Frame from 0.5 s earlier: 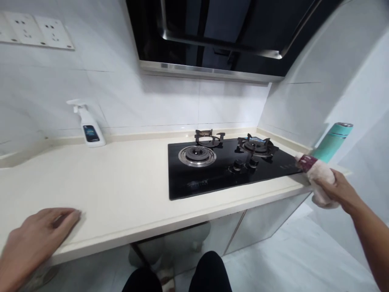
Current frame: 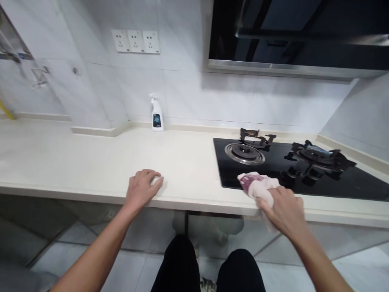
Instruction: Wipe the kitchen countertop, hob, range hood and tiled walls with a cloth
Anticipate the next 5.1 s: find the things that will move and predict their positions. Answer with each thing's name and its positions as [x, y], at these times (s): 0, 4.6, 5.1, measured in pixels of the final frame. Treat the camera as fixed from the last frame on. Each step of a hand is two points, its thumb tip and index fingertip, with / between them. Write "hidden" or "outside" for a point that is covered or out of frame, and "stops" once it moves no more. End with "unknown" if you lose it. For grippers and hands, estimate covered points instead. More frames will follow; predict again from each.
pale pink cloth with purple pattern: [260, 190] [129, 157] [201, 161]
left hand: [161, 179]/[160, 178] [140, 150]/[129, 149] [213, 159]/[205, 151]

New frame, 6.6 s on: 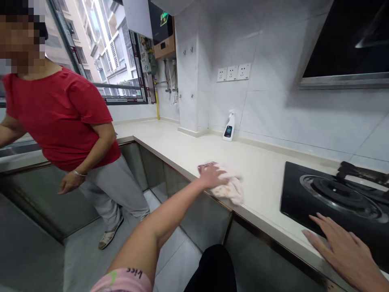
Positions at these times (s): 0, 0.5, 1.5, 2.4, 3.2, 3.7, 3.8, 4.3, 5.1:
pale pink cloth with purple pattern: [223, 184] [191, 171] [241, 203] outside [376, 268] hidden hidden outside hidden
left hand: [230, 182]/[227, 173] [194, 170]/[186, 164] [212, 182]/[213, 174] [227, 171]/[222, 171] [272, 195]/[265, 190] [274, 202]/[269, 195] [275, 203]/[270, 196] [278, 204]/[272, 196] [280, 204]/[274, 197]
right hand: [310, 235]/[309, 220] [306, 228]/[306, 217] [226, 208]/[226, 193] outside [362, 272]/[377, 271] unknown

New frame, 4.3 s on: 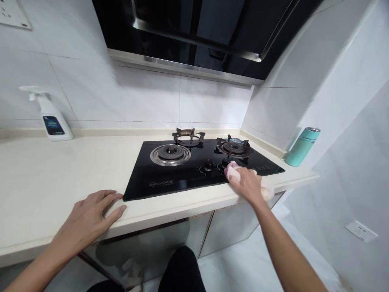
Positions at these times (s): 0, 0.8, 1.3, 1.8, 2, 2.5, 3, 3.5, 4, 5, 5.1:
pale pink cloth with purple pattern: [243, 178] [271, 184] [243, 187] [160, 202] [139, 225] [236, 195] [245, 186] [195, 175] [166, 183] [161, 215] [168, 191]
left hand: [120, 207]/[122, 197] [121, 206]/[123, 198] [123, 206]/[123, 201] [112, 201]/[117, 192] [103, 197]/[114, 194] [112, 202]/[118, 202] [113, 205]/[118, 204] [114, 206]/[118, 206] [111, 201]/[112, 190] [153, 216]/[154, 201] [164, 194]/[167, 174]
right hand: [231, 176]/[234, 173] [275, 179]/[277, 178] [235, 178]/[235, 174] [128, 204]/[134, 191] [107, 247]/[109, 229] [230, 199]/[232, 191] [235, 177]/[240, 174] [184, 161]/[188, 152] [144, 176]/[151, 170] [223, 179]/[222, 179] [223, 178]/[222, 179]

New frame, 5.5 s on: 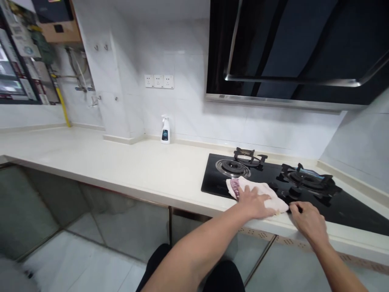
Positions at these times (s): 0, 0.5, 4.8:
pale pink cloth with purple pattern: [255, 195] [186, 182] [203, 160]
left hand: [282, 215]/[270, 198] [190, 190]/[191, 181] [211, 156]/[206, 154]

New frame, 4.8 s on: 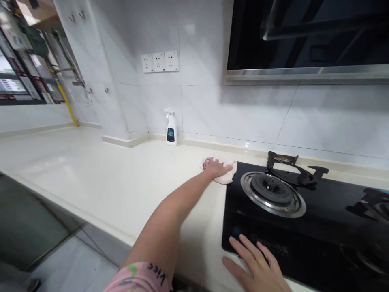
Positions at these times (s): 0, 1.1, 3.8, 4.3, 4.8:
pale pink cloth with purple pattern: [220, 170] [189, 179] [141, 169] [191, 202] [156, 202]
left hand: [233, 167]/[224, 162] [203, 177]/[196, 169] [152, 164]/[149, 159] [198, 202]/[204, 191] [169, 198]/[169, 186]

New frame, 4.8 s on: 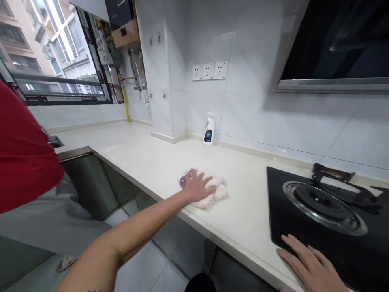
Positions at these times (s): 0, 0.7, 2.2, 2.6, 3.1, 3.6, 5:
pale pink cloth with purple pattern: [204, 189] [243, 231] outside [325, 239] [264, 172] [271, 179] hidden
left hand: [216, 188]/[213, 178] [254, 212]/[256, 198] [227, 205]/[224, 198] [227, 206]/[225, 199] [225, 207]/[225, 201] [226, 208]/[225, 201] [225, 204]/[221, 196]

